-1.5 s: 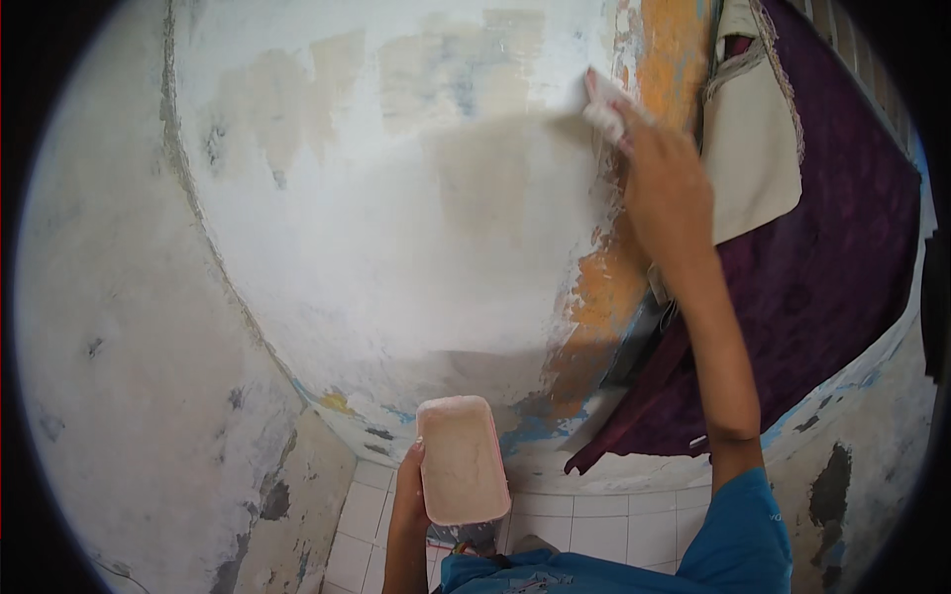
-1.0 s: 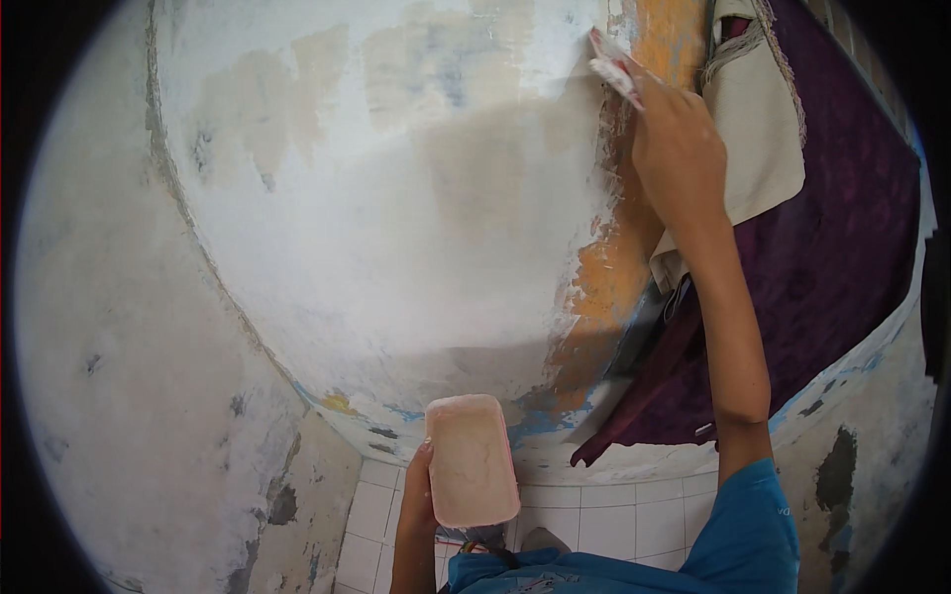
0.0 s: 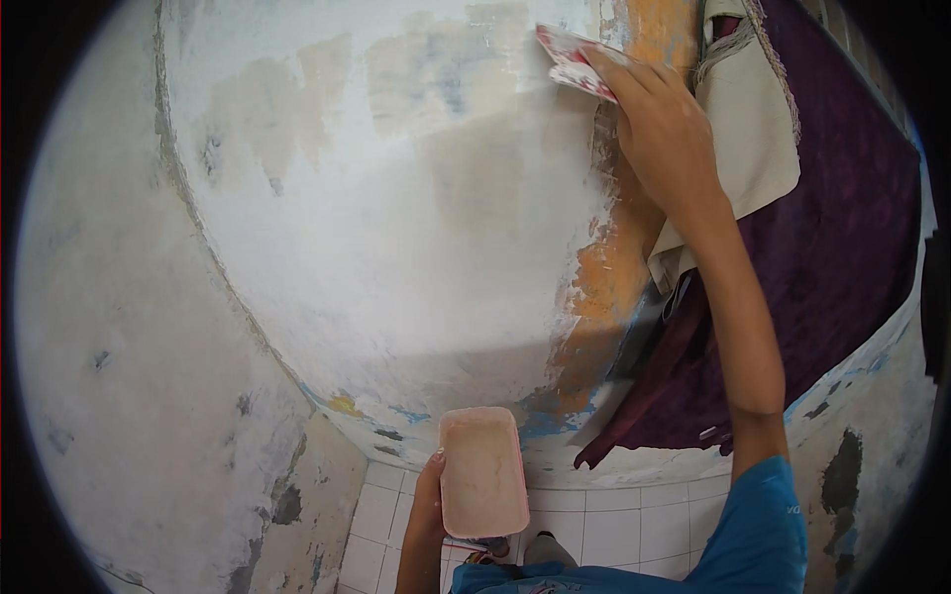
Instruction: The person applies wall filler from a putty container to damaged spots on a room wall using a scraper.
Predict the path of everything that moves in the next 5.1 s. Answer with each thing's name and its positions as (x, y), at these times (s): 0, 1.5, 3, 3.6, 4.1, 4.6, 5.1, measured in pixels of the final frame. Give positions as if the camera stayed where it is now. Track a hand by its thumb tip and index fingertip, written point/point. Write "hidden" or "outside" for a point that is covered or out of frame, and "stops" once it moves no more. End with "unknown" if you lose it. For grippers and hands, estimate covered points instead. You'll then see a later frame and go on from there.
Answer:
pink rectangular putty container: (483, 472) (468, 480) (460, 484) (447, 478) (462, 460) (491, 468) (508, 486)
red putty scraper: (580, 62) (523, 189) (543, 266) (519, 308) (547, 418) (496, 454) (521, 455)
left hand: (439, 454)/(466, 445) (422, 465)/(450, 453) (416, 470)/(442, 459) (402, 469)/(432, 453) (418, 453)/(428, 438) (458, 484)/(455, 459) (486, 500)/(481, 480)
right hand: (623, 122)/(594, 76) (571, 197)/(534, 168) (559, 284)/(542, 247) (548, 324)/(536, 297) (556, 414)/(549, 405) (525, 474)/(513, 453) (534, 471)/(522, 453)

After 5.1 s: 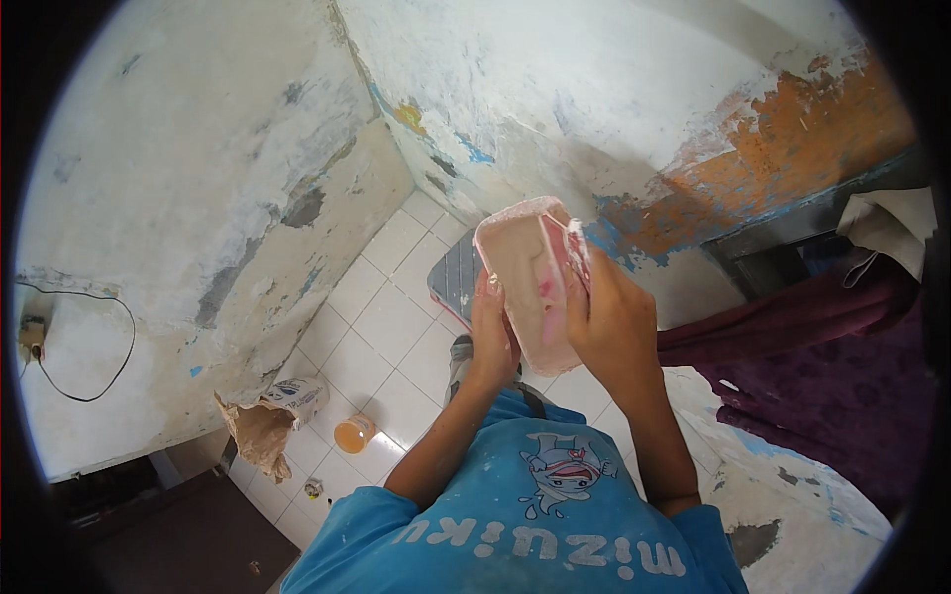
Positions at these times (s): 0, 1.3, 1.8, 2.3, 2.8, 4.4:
pink rectangular putty container: (530, 282) (537, 278) (493, 264) (486, 264) (463, 249) (466, 220)
red putty scraper: (569, 255) (563, 268) (533, 279) (472, 257) (445, 233) (455, 210)
left hand: (497, 282)/(507, 256) (508, 294)/(485, 256) (465, 289)/(459, 253) (435, 270)/(469, 248) (418, 249)/(448, 231) (426, 229)/(445, 200)
right hand: (570, 285)/(571, 254) (580, 300)/(574, 265) (535, 297)/(547, 262) (489, 282)/(499, 248) (449, 263)/(458, 241) (458, 240)/(472, 227)

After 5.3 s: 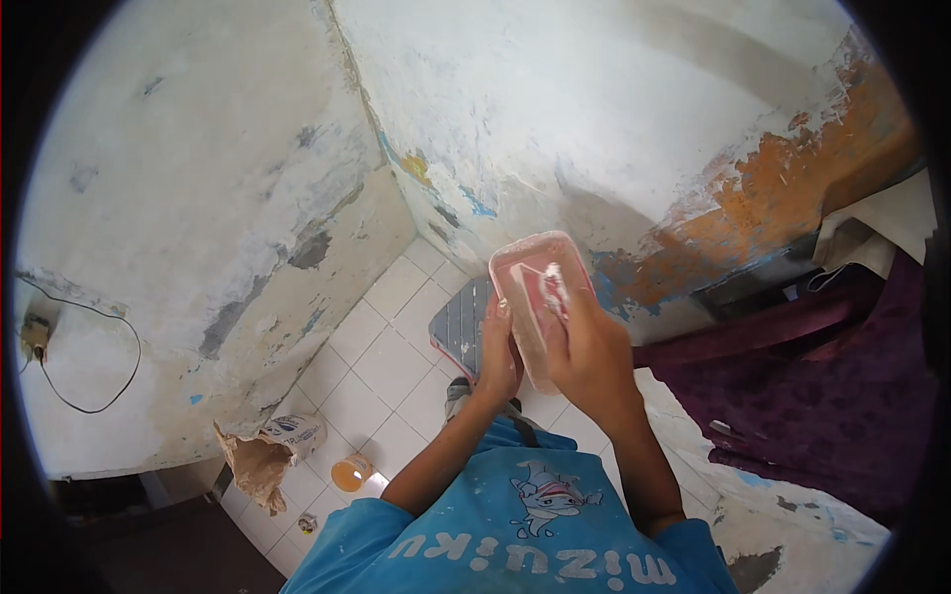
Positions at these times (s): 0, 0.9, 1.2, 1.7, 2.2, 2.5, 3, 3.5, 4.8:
pink rectangular putty container: (542, 304) (532, 310) (498, 303) (454, 282) (433, 273) (437, 284) (429, 292) (438, 290) (498, 256)
red putty scraper: (547, 293) (594, 308) (602, 278) (489, 305) (536, 281) (535, 246) (481, 304) (449, 337) (743, 42)
left hand: (498, 302)/(528, 281) (476, 290)/(504, 274) (451, 285)/(470, 270) (427, 226)/(462, 238) (408, 216)/(441, 229) (431, 228)/(452, 234) (452, 239)/(453, 262) (446, 246)/(449, 262) (461, 212)/(505, 216)
right hand: (552, 322)/(557, 307) (606, 303)/(605, 289) (615, 271)/(613, 262) (525, 331)/(496, 311) (570, 294)/(559, 274) (551, 241)/(562, 224) (490, 292)/(498, 275) (462, 319)/(459, 316) (757, 108)/(766, 51)

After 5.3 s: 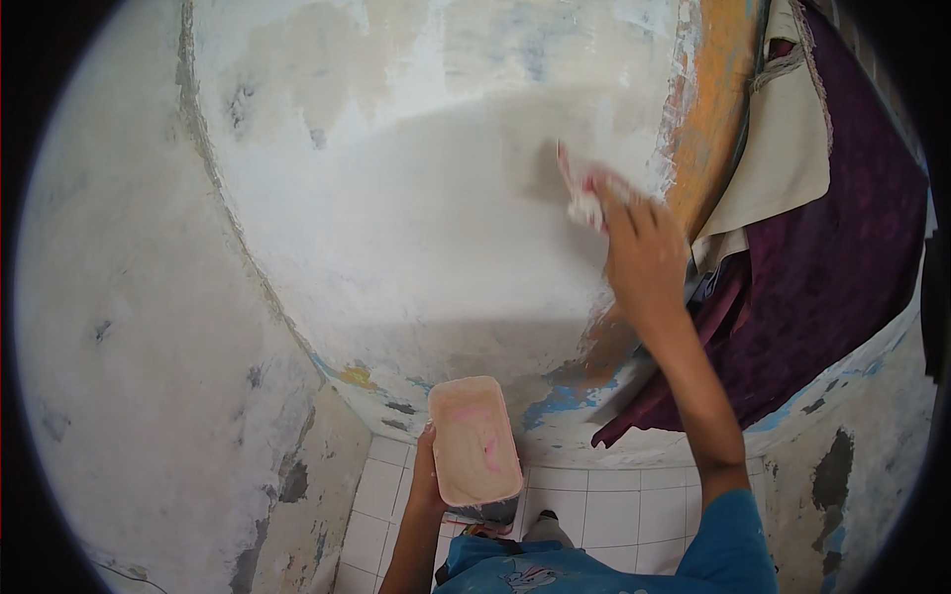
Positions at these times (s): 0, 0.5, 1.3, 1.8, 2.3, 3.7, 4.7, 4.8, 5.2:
pink rectangular putty container: (475, 441) (471, 453) (476, 448) (474, 445) (466, 446) (478, 430) (528, 459) (536, 462) (541, 468)
red putty scraper: (591, 190) (575, 254) (611, 189) (607, 177) (556, 196) (526, 408) (605, 408) (604, 409) (580, 471)
left hand: (434, 421)/(464, 411) (426, 434)/(456, 422) (433, 428)/(465, 417) (428, 427)/(461, 415) (423, 429)/(458, 415) (435, 411)/(451, 404) (507, 433)/(499, 421) (528, 438)/(507, 422) (549, 437)/(522, 427)
right hand: (616, 236)/(602, 192) (598, 285)/(586, 248) (616, 229)/(606, 187) (618, 214)/(608, 175) (565, 227)/(555, 191) (546, 394)/(535, 392) (624, 415)/(614, 400) (618, 404)/(611, 391) (583, 455)/(576, 440)

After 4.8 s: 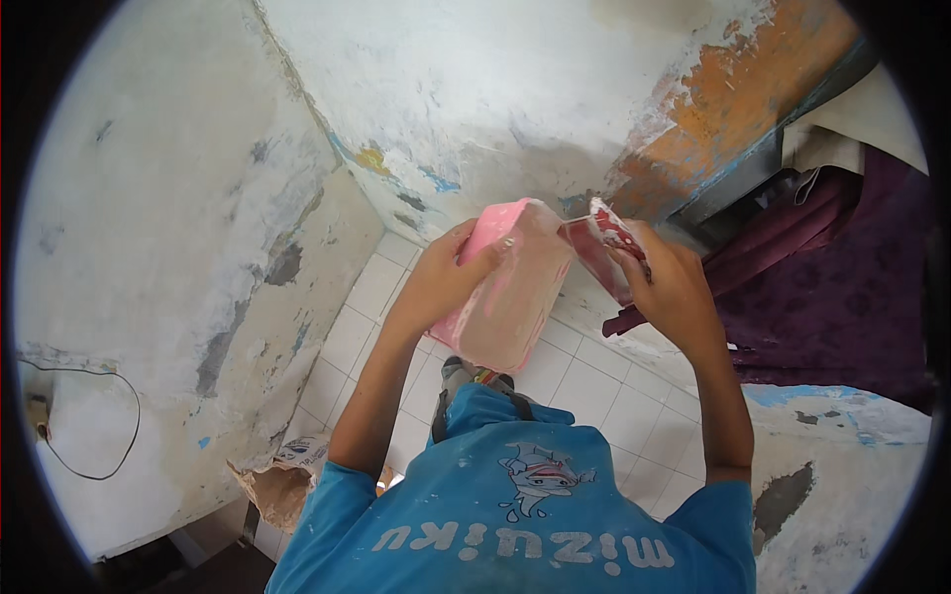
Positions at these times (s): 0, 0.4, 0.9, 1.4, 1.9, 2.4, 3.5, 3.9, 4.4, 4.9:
pink rectangular putty container: (504, 285) (507, 295) (474, 285) (453, 256) (448, 223) (424, 235) (407, 241) (397, 228) (402, 236) (396, 239)
red putty scraper: (605, 252) (552, 319) (511, 333) (513, 249) (605, 31) (557, 78) (487, 60) (504, 34) (540, 116) (543, 71)
left hand: (500, 248)/(490, 227) (526, 257)/(506, 239) (465, 241)/(468, 247) (422, 216)/(450, 217) (413, 183)/(449, 185) (389, 198)/(421, 201) (368, 209)/(403, 208) (360, 199)/(395, 197) (365, 203)/(400, 203) (355, 208)/(391, 205)
right hand: (624, 254)/(621, 234) (561, 300)/(562, 281) (520, 312)/(508, 310) (537, 233)/(523, 216) (634, 74)/(641, 32) (578, 122)/(561, 70) (505, 80)/(485, 41) (511, 60)/(502, 20) (548, 142)/(542, 100) (551, 102)/(540, 56)

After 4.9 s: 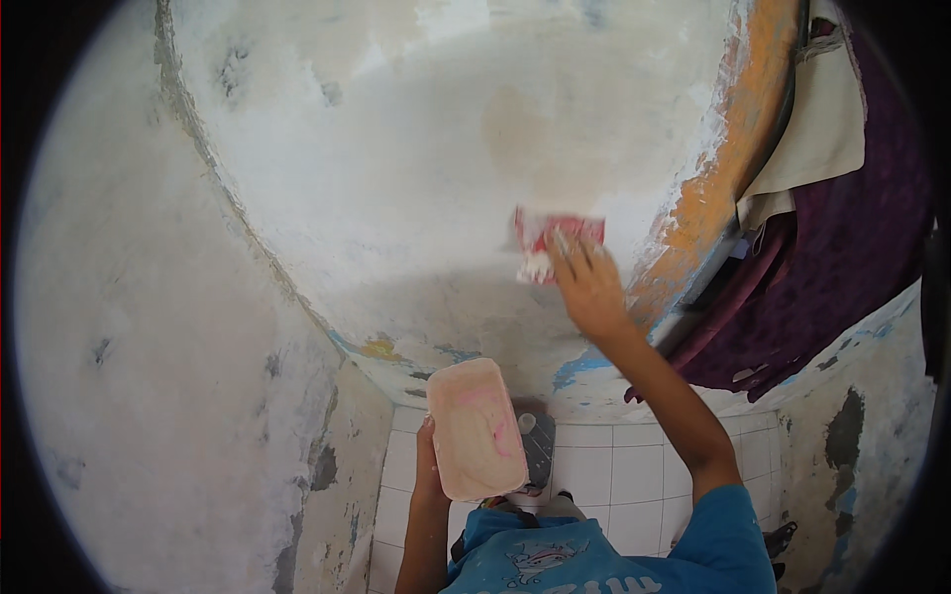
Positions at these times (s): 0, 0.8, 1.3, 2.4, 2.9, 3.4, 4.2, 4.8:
pink rectangular putty container: (477, 429) (484, 440) (479, 458) (400, 410) (425, 417) (469, 424) (520, 437) (447, 424)
red putty scraper: (557, 244) (583, 183) (525, 134) (458, 297) (476, 378) (564, 425) (549, 466) (491, 407)
left hand: (429, 415)/(457, 400) (433, 427)/(462, 408) (430, 455)/(457, 431) (355, 391)/(388, 379) (377, 380)/(410, 371) (430, 391)/(455, 389) (526, 403)/(507, 403) (413, 399)/(433, 396)
right hand: (570, 268)/(554, 232) (592, 233)/(579, 189) (547, 184)/(531, 139) (473, 298)/(466, 295) (507, 382)/(489, 368) (600, 420)/(578, 420) (552, 450)/(539, 430) (514, 389)/(503, 371)

